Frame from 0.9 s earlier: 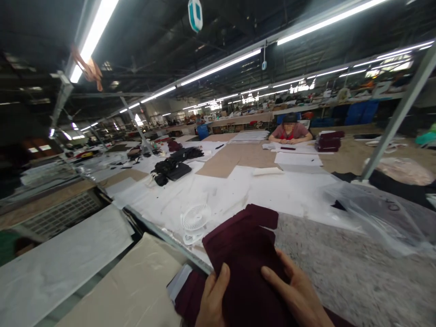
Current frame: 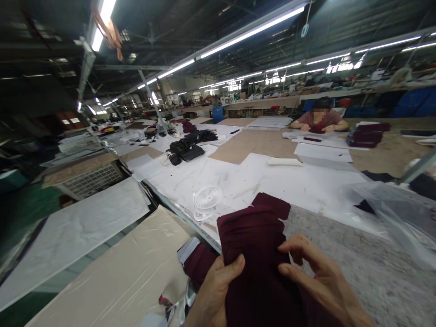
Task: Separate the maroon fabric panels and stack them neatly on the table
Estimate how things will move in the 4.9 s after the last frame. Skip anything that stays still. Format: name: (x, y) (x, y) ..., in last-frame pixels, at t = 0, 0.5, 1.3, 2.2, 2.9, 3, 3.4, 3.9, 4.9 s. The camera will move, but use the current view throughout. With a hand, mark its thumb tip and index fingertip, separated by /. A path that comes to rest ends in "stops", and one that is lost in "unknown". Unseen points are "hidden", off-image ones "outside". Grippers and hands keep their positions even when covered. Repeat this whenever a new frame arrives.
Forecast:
left hand: (246, 255)/(250, 241) (248, 247)/(254, 235) (254, 260)/(252, 236) (260, 267)/(264, 249) (254, 259)/(258, 248) (250, 254)/(253, 247) (251, 254)/(254, 244) (252, 260)/(250, 236) (240, 246)/(246, 237)
right hand: (278, 260)/(281, 255) (278, 263)/(275, 261) (283, 261)/(280, 245) (274, 258)/(269, 250) (278, 265)/(277, 260) (281, 270)/(279, 260) (282, 273)/(279, 285) (283, 280)/(273, 275) unknown

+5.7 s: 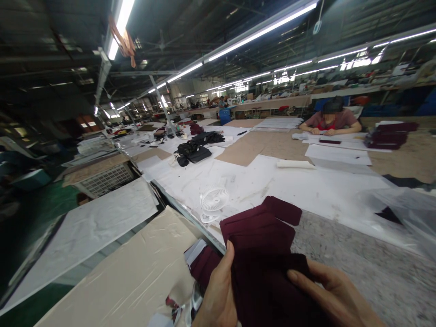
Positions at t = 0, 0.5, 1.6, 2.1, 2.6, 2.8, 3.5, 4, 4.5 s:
bunch of maroon fabric panels: (266, 271) (264, 271) (257, 269) (257, 268) (258, 269) (258, 270) (260, 278) stops
left hand: (230, 240)/(260, 239) (260, 276)/(256, 246) (251, 266)/(247, 247) (252, 268)/(246, 238) (245, 259)/(245, 242) (242, 258)/(246, 253) (252, 270)/(255, 257) (251, 266)/(254, 261) (252, 263)/(253, 259)
right hand: (284, 271)/(276, 272) (282, 269)/(275, 266) (280, 271)/(289, 285) (280, 267)/(268, 263) (281, 272)/(269, 260) (280, 275)/(271, 263) (274, 263)/(271, 256) (276, 257)/(271, 254) (274, 261)/(269, 267)

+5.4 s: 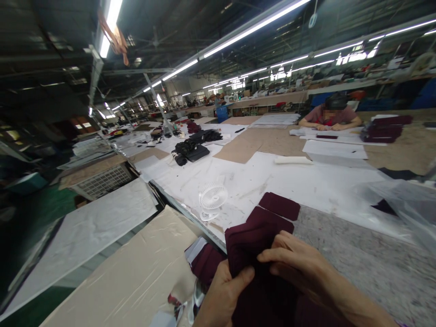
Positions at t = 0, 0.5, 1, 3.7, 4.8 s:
bunch of maroon fabric panels: (258, 274) (251, 266) (253, 265) hidden (285, 204)
left hand: (255, 266)/(259, 260) (241, 248)/(242, 243) (237, 242)/(235, 234) (269, 217)/(267, 218) (261, 225)/(260, 219)
right hand: (270, 263)/(257, 264) (271, 269)/(278, 273) (265, 276)/(273, 287) unknown

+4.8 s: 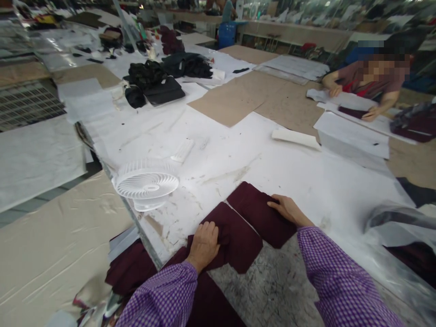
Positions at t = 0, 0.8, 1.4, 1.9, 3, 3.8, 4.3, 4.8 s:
right hand: (267, 202)/(269, 203) (265, 201)/(266, 199) (263, 200)/(265, 199) (264, 200)/(262, 193) (264, 200)/(259, 192) (265, 202)/(266, 195) (278, 210)/(282, 213) (277, 210)/(281, 214)

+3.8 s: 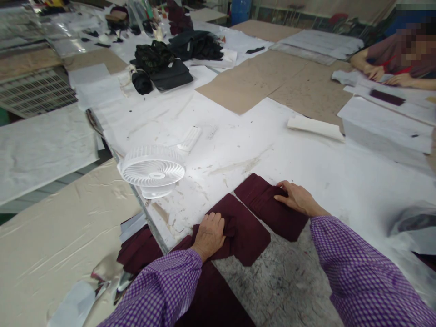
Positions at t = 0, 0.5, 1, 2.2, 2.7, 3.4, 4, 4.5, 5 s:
right hand: (276, 195)/(278, 188) (290, 205)/(294, 209) (289, 205)/(294, 209) (291, 204)/(279, 192) (286, 205)/(289, 202) (290, 206)/(295, 209) (289, 203)/(286, 194) (277, 197)/(276, 190) (284, 201)/(285, 198)

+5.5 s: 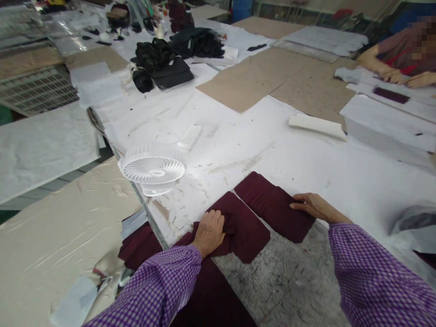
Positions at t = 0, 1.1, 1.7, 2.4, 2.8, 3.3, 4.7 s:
right hand: (289, 204)/(294, 208) (293, 204)/(302, 206) (297, 206)/(300, 206) (311, 213)/(311, 212) (312, 208)/(314, 205) (271, 202)/(283, 191) (269, 192)/(279, 180)

